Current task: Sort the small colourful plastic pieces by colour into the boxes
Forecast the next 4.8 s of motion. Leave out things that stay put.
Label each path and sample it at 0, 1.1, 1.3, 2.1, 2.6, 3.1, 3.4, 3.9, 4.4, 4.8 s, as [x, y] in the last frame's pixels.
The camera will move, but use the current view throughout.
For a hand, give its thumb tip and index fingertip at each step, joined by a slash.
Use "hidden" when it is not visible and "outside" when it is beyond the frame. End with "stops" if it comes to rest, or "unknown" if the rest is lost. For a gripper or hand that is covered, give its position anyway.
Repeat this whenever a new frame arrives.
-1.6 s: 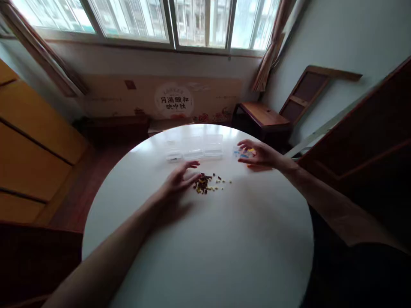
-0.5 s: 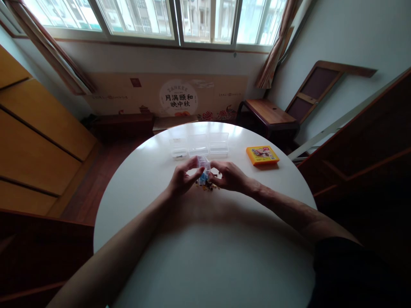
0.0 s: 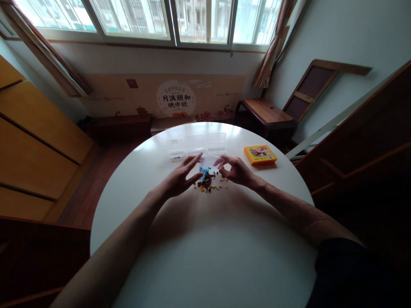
clear plastic hinged box: [209, 163] [207, 159] [206, 156] [224, 148] [229, 145] stops
orange plastic hinged box: [259, 155] [259, 155] [259, 155] [259, 155] [259, 155] [257, 157] [257, 158] [229, 164] [196, 164] [205, 164]
left hand: [201, 175]/[203, 152] [191, 161]/[199, 149] [193, 162]/[200, 148] [206, 177]/[209, 169] [205, 174]/[207, 166] [204, 173]/[205, 166] [204, 172]/[205, 166] [206, 175]/[204, 163] [197, 169]/[195, 151] [202, 177]/[197, 148]
right hand: [221, 167]/[215, 165] [217, 159]/[218, 160] [219, 154]/[220, 154] unknown

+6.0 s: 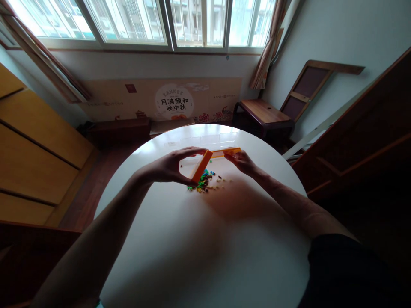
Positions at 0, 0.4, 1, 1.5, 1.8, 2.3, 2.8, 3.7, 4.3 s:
orange plastic hinged box: [210, 159] [205, 150] [255, 140] [249, 141] [241, 142] [239, 143] [240, 147] stops
small clear plastic box: [172, 155] [172, 155] [172, 155] [172, 155] [169, 153] [164, 154] [163, 152] [162, 151] [163, 156]
left hand: [196, 186]/[207, 152] [189, 172]/[196, 143] [188, 169]/[188, 162] [163, 160]/[168, 157] [165, 162]/[169, 158] [165, 164]/[168, 160] [165, 164]/[168, 160] [166, 162]/[170, 158] [178, 167]/[177, 158]
right hand: [224, 156]/[220, 153] [222, 151]/[219, 152] [265, 130]/[265, 134] [254, 131]/[254, 134] [247, 133]/[246, 135] [245, 138]/[245, 134] [247, 140]/[246, 137] [245, 145]/[244, 139] [239, 156]/[235, 149]

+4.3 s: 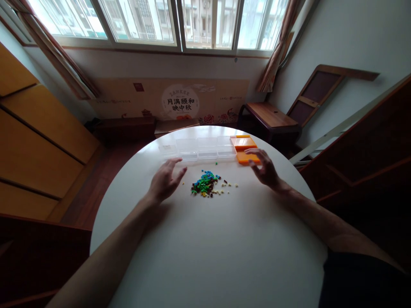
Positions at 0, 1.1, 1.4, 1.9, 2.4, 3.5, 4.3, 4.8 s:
pile of small colourful plastic pieces: [205, 184] [197, 188] [181, 192] [171, 199] [150, 213] stops
left hand: [185, 169]/[184, 160] [181, 196]/[186, 172] [160, 190]/[165, 173] [129, 179]/[139, 171] [140, 179]/[144, 173] [220, 209]/[218, 182] stops
right hand: [250, 161]/[245, 153] [188, 208]/[192, 171] [175, 199]/[175, 181] [133, 212]/[134, 195] [171, 210]/[167, 186] [228, 202]/[225, 178] unknown

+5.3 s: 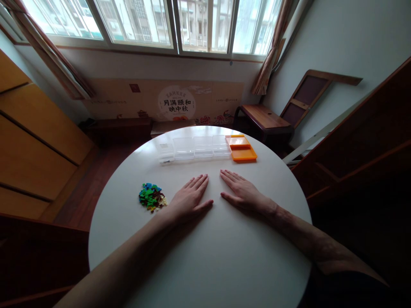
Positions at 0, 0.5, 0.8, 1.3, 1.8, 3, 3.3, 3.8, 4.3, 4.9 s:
pile of small colourful plastic pieces: [152, 197] [152, 197] [154, 197] [178, 186] [213, 173] [210, 177] stops
left hand: [213, 202]/[210, 179] [186, 202]/[186, 172] [157, 213]/[154, 178] [188, 193]/[184, 174] [220, 180]/[217, 164] [183, 159]/[187, 156] [183, 158]/[188, 156] [178, 160]/[173, 156] [179, 161]/[175, 156] [186, 161]/[184, 157]
right hand: [221, 195]/[218, 174] [221, 194]/[218, 173] [221, 194]/[218, 174] [221, 194]/[219, 174] [225, 187]/[223, 169] [210, 166]/[204, 156] [211, 166]/[205, 156] [223, 161]/[221, 153] [224, 161]/[221, 154] [216, 176]/[214, 172]

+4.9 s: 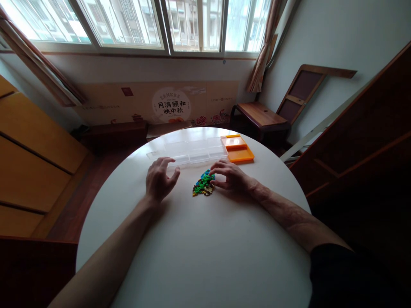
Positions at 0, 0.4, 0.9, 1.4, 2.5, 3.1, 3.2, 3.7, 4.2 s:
left hand: [179, 169]/[176, 164] [201, 193]/[199, 189] [198, 187]/[199, 189] [198, 187]/[198, 188] [197, 186]/[198, 186] [197, 185]/[198, 186] [197, 185]/[198, 186] [198, 181]/[197, 182] [201, 183]/[201, 183]
right hand: [211, 183]/[209, 178] [211, 180]/[210, 180] [213, 174]/[212, 174] [214, 177]/[213, 176] [238, 150]/[237, 149] [216, 171]/[213, 172] [214, 175]/[211, 176] [207, 182]/[207, 181] [207, 182]/[206, 182]

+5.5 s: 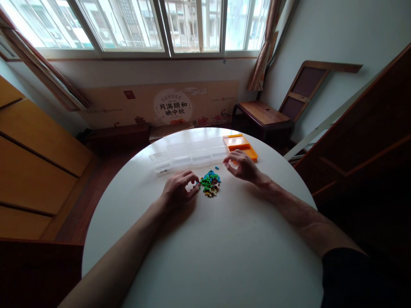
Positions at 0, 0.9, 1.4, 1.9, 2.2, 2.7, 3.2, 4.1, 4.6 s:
left hand: [198, 184]/[198, 184] [197, 188]/[198, 187] [199, 185]/[200, 186] [199, 182]/[199, 184] [205, 180]/[205, 181] [208, 181]/[209, 182] [199, 186]/[200, 185] [207, 183]/[207, 181] [202, 182]/[202, 181]
right hand: [227, 164]/[225, 165] [216, 178]/[214, 179] [215, 178]/[214, 179] [215, 179]/[213, 179] [210, 183]/[211, 179] [210, 182]/[211, 182] [212, 182]/[212, 183] [210, 185]/[210, 181] [214, 176]/[213, 174]

